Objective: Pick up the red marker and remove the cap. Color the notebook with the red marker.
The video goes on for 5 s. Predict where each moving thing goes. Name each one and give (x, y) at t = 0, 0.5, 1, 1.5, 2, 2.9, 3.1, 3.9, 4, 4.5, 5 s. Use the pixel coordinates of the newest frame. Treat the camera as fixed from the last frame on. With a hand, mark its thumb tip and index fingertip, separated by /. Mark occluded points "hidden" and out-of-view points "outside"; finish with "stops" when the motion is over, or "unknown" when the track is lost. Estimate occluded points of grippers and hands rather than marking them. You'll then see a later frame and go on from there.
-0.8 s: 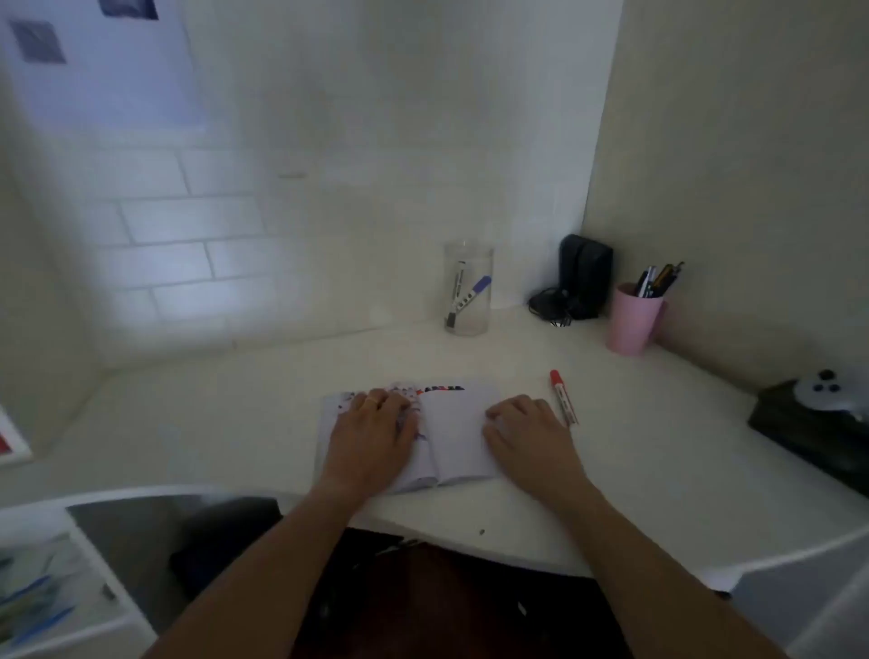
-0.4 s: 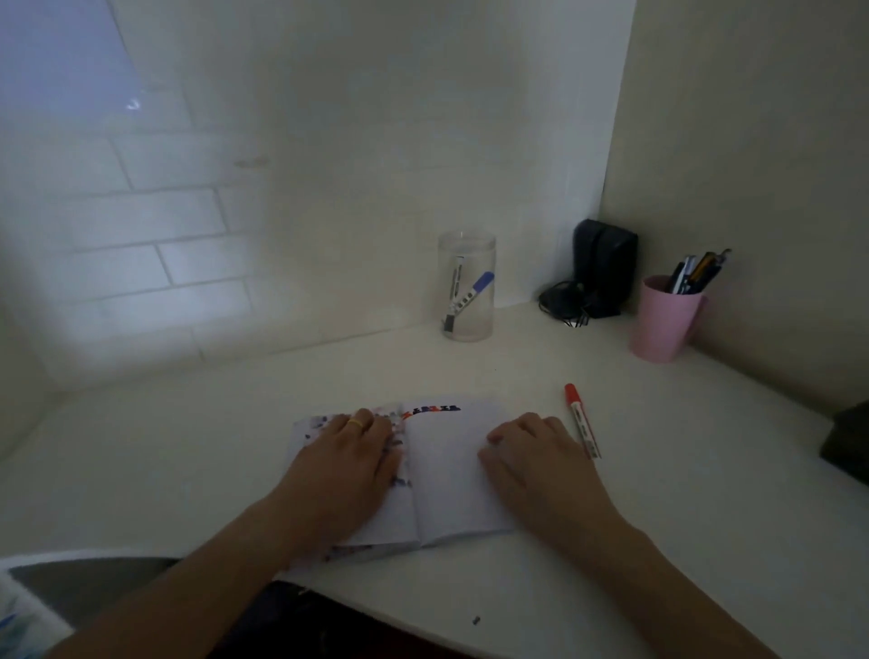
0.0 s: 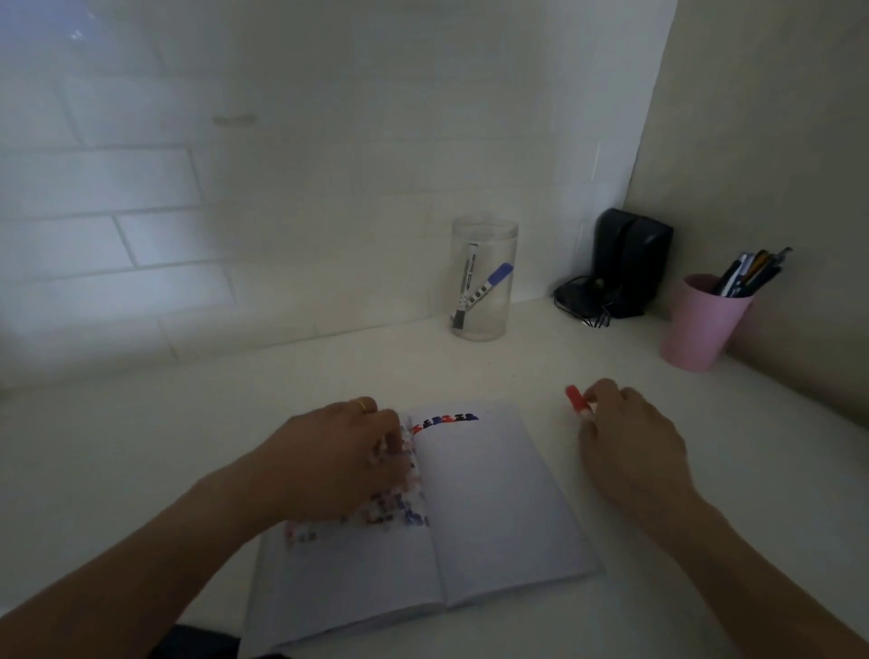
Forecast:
red marker: (587, 413) (467, 379) (492, 350) (494, 358) (542, 351) (535, 388) (530, 392) stops
red marker cap: (576, 398) (426, 374) (448, 376) (456, 383) (432, 369) (448, 409) stops
left hand: (413, 465)/(392, 449) (432, 372)/(445, 350) (456, 383)/(457, 374) (458, 379)/(438, 409) (436, 368)/(428, 386) (449, 413)/(466, 406) stops
right hand: (590, 407)/(594, 398) (461, 385)/(463, 372) (481, 356)/(467, 361) (485, 354)/(470, 379) (532, 353)/(515, 351) (505, 404)/(503, 402) (501, 407)/(498, 409) stops

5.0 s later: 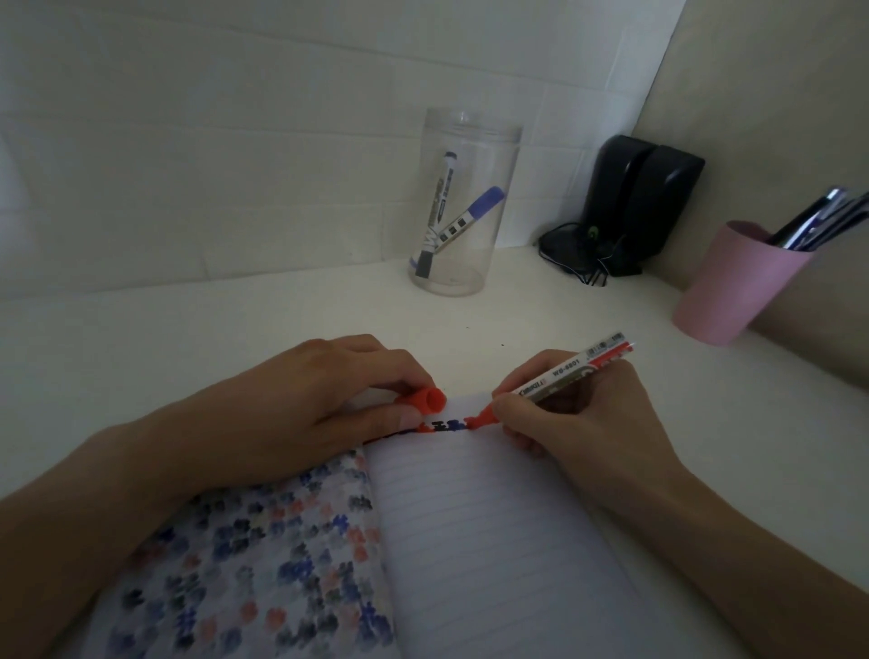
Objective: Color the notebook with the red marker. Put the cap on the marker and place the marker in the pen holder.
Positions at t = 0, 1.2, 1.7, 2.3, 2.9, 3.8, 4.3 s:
red marker: (551, 380) (549, 354) (511, 380) (508, 387) (520, 306) (473, 142) hidden
red marker cap: (424, 399) (404, 353) (420, 378) (414, 384) (508, 250) (485, 82) hidden
left hand: (425, 404)/(444, 397) (413, 364)/(420, 343) (428, 388)/(433, 364) (436, 395)/(439, 374) (382, 349)/(391, 300) (353, 328)/(353, 305) (355, 330)/(360, 308)
right hand: (499, 403)/(499, 405) (559, 353)/(515, 339) (513, 400)/(494, 376) (499, 404)/(485, 373) (507, 302)/(510, 198) (494, 90)/(489, 72) (449, 95)/(444, 93)

